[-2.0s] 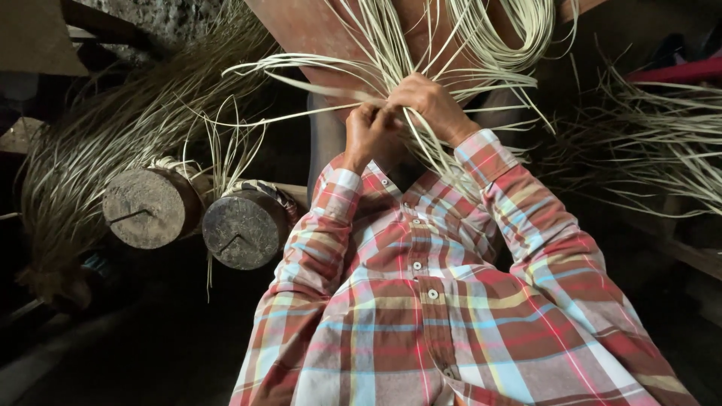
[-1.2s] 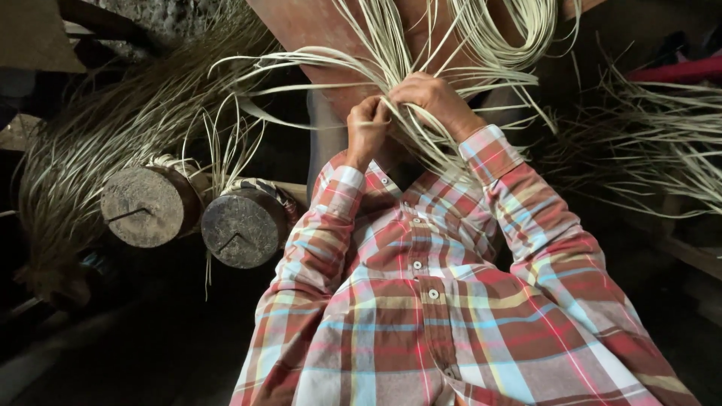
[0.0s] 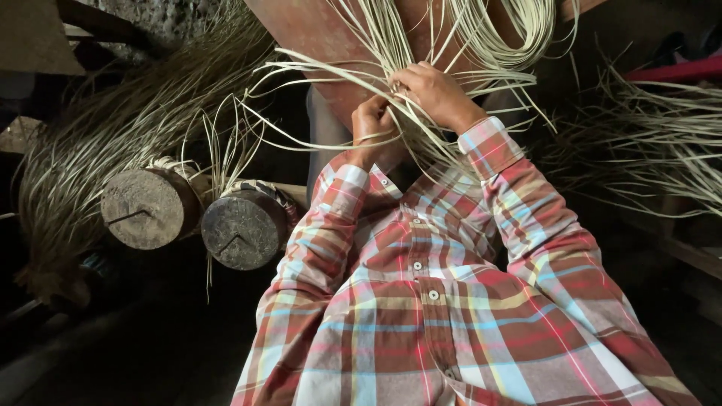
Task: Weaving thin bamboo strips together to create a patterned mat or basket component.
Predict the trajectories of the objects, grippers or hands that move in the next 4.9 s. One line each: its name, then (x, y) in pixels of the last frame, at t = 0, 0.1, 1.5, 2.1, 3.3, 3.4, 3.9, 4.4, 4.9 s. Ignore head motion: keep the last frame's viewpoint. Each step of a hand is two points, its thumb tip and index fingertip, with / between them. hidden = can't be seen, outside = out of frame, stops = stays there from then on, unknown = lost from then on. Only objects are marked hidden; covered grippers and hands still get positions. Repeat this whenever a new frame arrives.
left hand: (396, 101)/(398, 98) (393, 99)/(396, 99) (403, 86)/(396, 89) (405, 100)/(404, 88) (389, 97)/(389, 104) stops
right hand: (404, 96)/(391, 82) (409, 97)/(397, 93) (542, 204)/(532, 191) (407, 181)/(412, 166) (413, 143)/(429, 135) (415, 135)/(432, 130) (441, 86)/(430, 78) (435, 87)/(425, 78) (434, 90)/(416, 78)

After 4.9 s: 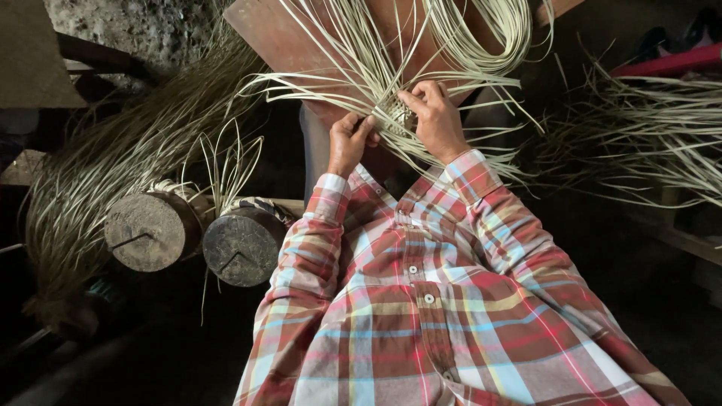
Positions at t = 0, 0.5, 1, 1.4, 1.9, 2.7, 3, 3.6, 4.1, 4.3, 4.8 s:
thin pale bamboo strip: hidden hidden (552, 15) (547, 27) (536, 32) (478, 120) (480, 147) (467, 145) (477, 109) (461, 108) (427, 141)
left hand: (373, 118)/(374, 120) (379, 123)/(374, 120) (361, 117)/(361, 112) (395, 185)/(413, 185) (477, 314)/(510, 305) (456, 170)/(461, 160) (474, 184)/(469, 183) (385, 223)/(374, 240) (427, 176)/(431, 171) (410, 171)/(413, 168) (306, 211)/(314, 209)
right hand: (417, 104)/(398, 94) (409, 102)/(391, 93) (545, 37)/(543, 39) (495, 60)/(494, 53) (503, 43)/(497, 43) (473, 165)/(474, 160) (481, 148)/(474, 147) (595, 108)/(583, 99) (435, 174)/(428, 178) (432, 169)/(424, 166) (531, 97)/(517, 99)

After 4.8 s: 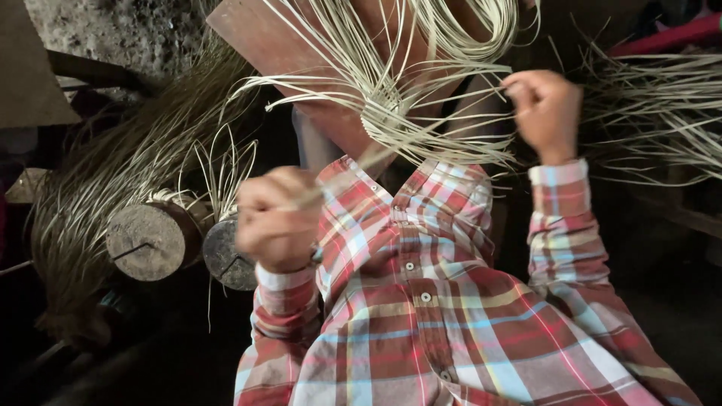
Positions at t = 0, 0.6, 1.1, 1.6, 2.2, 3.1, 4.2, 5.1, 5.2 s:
thin pale bamboo strip: (412, 138) (393, 104) (354, 131) (393, 123) (379, 112) (333, 124) (429, 86) (232, 142) (268, 136)
left hand: (286, 218)/(294, 217) (391, 160)/(394, 142) (272, 167)/(272, 168) (381, 149)/(388, 165) (213, 166)/(226, 171) (141, 187)/(107, 183) (268, 164)/(275, 176) (234, 137)/(240, 151) (273, 138)/(277, 162)
right hand: (520, 85)/(505, 87) (397, 164)/(393, 151) (556, 61)/(541, 61) (398, 149)/(382, 144) (453, 77)/(445, 75) (488, 69)/(480, 65) (654, 16)/(644, 32) (392, 97)/(394, 100) (381, 97)/(382, 97)

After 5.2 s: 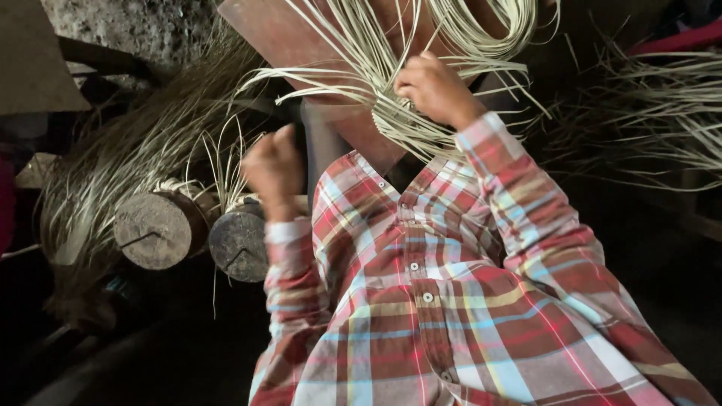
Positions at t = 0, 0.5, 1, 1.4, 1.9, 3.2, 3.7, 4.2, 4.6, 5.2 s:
thin pale bamboo strip: (282, 130) (328, 158) (329, 156) (330, 155) (331, 155) hidden hidden hidden hidden hidden
left hand: (287, 133)/(289, 157) (374, 114)/(375, 117) (374, 118)/(378, 117) (375, 115)/(379, 113) (374, 117)/(377, 115) (376, 115)/(380, 111) (373, 110)/(378, 114) (372, 110)/(376, 112) (374, 112)/(380, 112) (376, 115)/(382, 115)
right hand: (397, 95)/(398, 95) (380, 98)/(389, 96) (413, 57)/(408, 44) (382, 110)/(373, 115) (387, 82)/(369, 79) (375, 112)/(375, 107) (371, 102)/(368, 100) (379, 104)/(378, 103) (380, 113)/(373, 107) (378, 104)/(370, 96)

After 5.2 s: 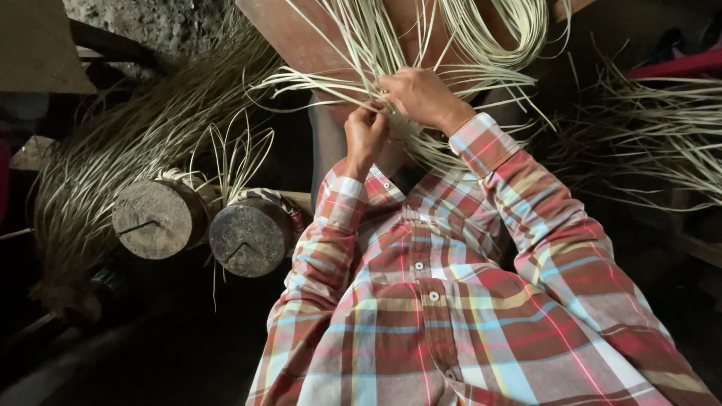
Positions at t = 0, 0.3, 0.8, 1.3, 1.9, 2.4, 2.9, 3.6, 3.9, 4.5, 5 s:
left hand: (383, 113)/(389, 113) (379, 106)/(384, 112) (384, 108)/(385, 109) (395, 104)/(392, 108) (380, 104)/(382, 107) (378, 105)/(379, 106) (380, 104)/(379, 107) (380, 104)/(380, 108) (381, 105)/(380, 108) (382, 104)/(382, 108) (376, 91)/(381, 106)
right hand: (386, 102)/(379, 94) (394, 107)/(390, 107) (387, 125)/(384, 106) (391, 135)/(395, 128) (553, 155)/(599, 138) (438, 95)/(422, 88) (435, 99)/(421, 89) (433, 104)/(407, 87) (431, 107)/(407, 91) (432, 107)/(400, 85) (428, 109)/(397, 83)

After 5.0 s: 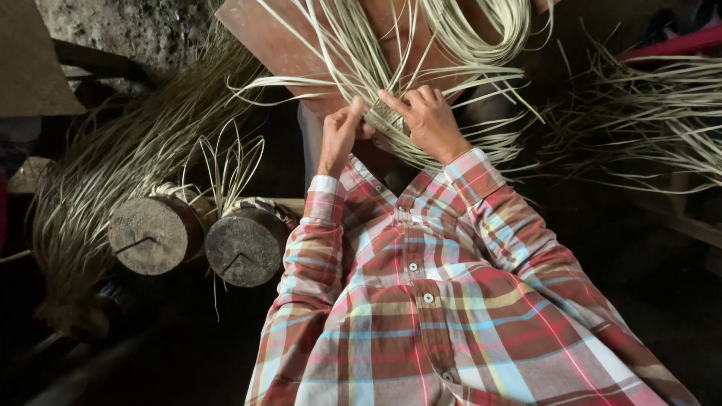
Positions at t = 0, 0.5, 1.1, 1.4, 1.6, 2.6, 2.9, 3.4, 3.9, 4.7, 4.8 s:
thin pale bamboo strip: hidden hidden (509, 33) (495, 40) (483, 57) (443, 113) (439, 105) (469, 106) (425, 83) stops
left hand: (361, 100)/(368, 113) (372, 105)/(367, 117) (371, 109)/(368, 111) (370, 111)/(365, 114) (368, 112)/(361, 112) (439, 187)/(451, 183) (406, 197)/(414, 189) (355, 220)/(359, 215) (363, 239)/(371, 235) (335, 235)/(343, 235) (333, 229)/(339, 231)
right hand: (415, 114)/(381, 90) (500, 45)/(498, 33) (496, 40)/(492, 44) (487, 55)/(483, 57) (475, 95)/(471, 95) (446, 157)/(419, 155) (428, 183)/(410, 168) (489, 79)/(479, 87) (439, 41)/(435, 44) (444, 32)/(440, 35) (449, 25)/(445, 27)

